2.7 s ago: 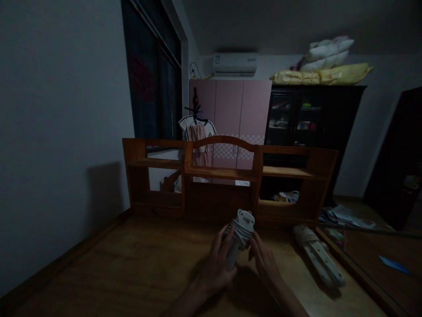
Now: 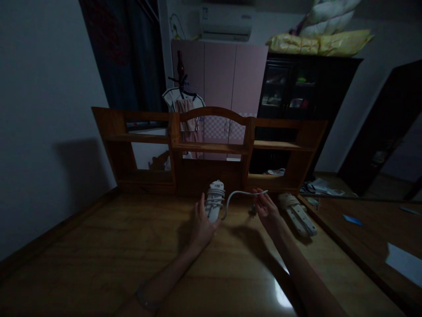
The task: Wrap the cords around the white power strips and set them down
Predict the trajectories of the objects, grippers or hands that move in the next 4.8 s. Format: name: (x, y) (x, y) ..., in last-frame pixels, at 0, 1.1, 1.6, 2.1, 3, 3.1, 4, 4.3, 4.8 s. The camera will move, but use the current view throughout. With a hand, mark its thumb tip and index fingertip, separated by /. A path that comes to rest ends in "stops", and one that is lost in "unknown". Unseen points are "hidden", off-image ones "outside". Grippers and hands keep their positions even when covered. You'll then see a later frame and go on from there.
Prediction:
white power strip with cord: (214, 204) (222, 204) (228, 208) (235, 215) (231, 215) stops
left hand: (218, 218)/(205, 195) (225, 221)/(211, 194) (230, 228)/(216, 195) (233, 237)/(226, 203) (231, 229)/(223, 202) (231, 230)/(223, 202) (234, 234)/(224, 202) (232, 229)/(223, 202) (227, 224)/(223, 202)
right hand: (262, 196)/(261, 191) (242, 205)/(237, 202) (250, 202)/(244, 198) unknown

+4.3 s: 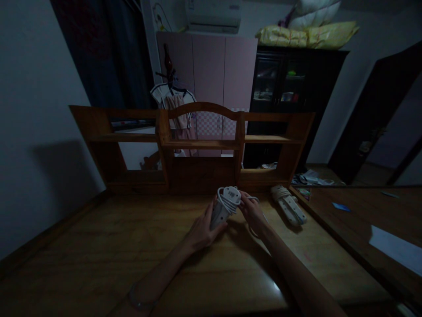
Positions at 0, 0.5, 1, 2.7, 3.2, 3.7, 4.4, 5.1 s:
white power strip with cord: (223, 210) (222, 211) (222, 211) (200, 199) (225, 215) (237, 227) (221, 208) (213, 202)
left hand: (225, 224)/(215, 198) (220, 220)/(215, 198) (220, 220)/(215, 198) (208, 204)/(191, 190) (223, 229)/(215, 200) (227, 246)/(230, 218) (222, 221)/(215, 195) (217, 213)/(204, 192)
right hand: (242, 195)/(238, 192) (242, 196)/(237, 192) (242, 195)/(238, 192) (242, 200)/(236, 197) (234, 210)/(232, 212) unknown

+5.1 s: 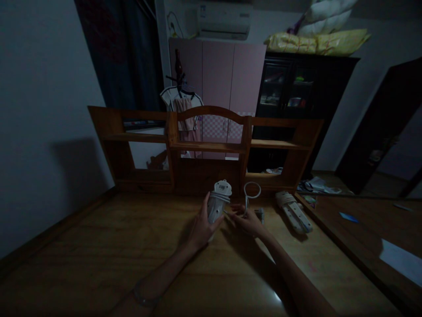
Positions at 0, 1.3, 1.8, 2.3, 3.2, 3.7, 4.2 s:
white power strip with cord: (218, 204) (227, 214) (220, 206) (215, 207) (212, 207) (212, 207) (205, 203)
left hand: (222, 216)/(209, 193) (229, 228)/(216, 196) (223, 218)/(208, 194) (220, 214)/(205, 194) (218, 212)/(203, 194) (217, 213)/(204, 195) (211, 206)/(194, 193)
right hand: (232, 216)/(232, 208) (249, 198)/(247, 195) (251, 198)/(249, 193) (246, 200)/(242, 196) (244, 200)/(237, 207) (245, 200)/(238, 207) (225, 218)/(222, 216)

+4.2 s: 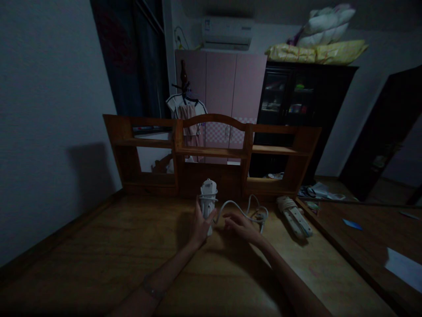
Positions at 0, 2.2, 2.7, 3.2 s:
white power strip with cord: (208, 205) (141, 211) (175, 258) hidden
left hand: (214, 208)/(198, 195) (146, 222)/(118, 201) (158, 284)/(175, 226) unknown
right hand: (227, 220)/(224, 218) (260, 181)/(260, 179) (244, 202)/(246, 212) (212, 237)/(200, 216)

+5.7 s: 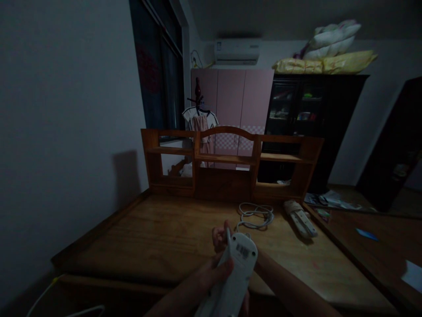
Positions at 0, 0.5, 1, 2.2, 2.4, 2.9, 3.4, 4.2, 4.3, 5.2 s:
white power strip with cord: (231, 282) (183, 248) (184, 233) (215, 259) (213, 263) (191, 248) (211, 264) (213, 226) (210, 216) (228, 204)
right hand: (216, 226)/(216, 245) (220, 237)/(221, 249) (236, 223)/(238, 226) (239, 208)/(228, 199) (227, 218)/(216, 226) (225, 234)/(225, 238) (239, 244)/(240, 241) (233, 210)/(234, 215) (233, 210)/(234, 213) (240, 210)/(241, 212)

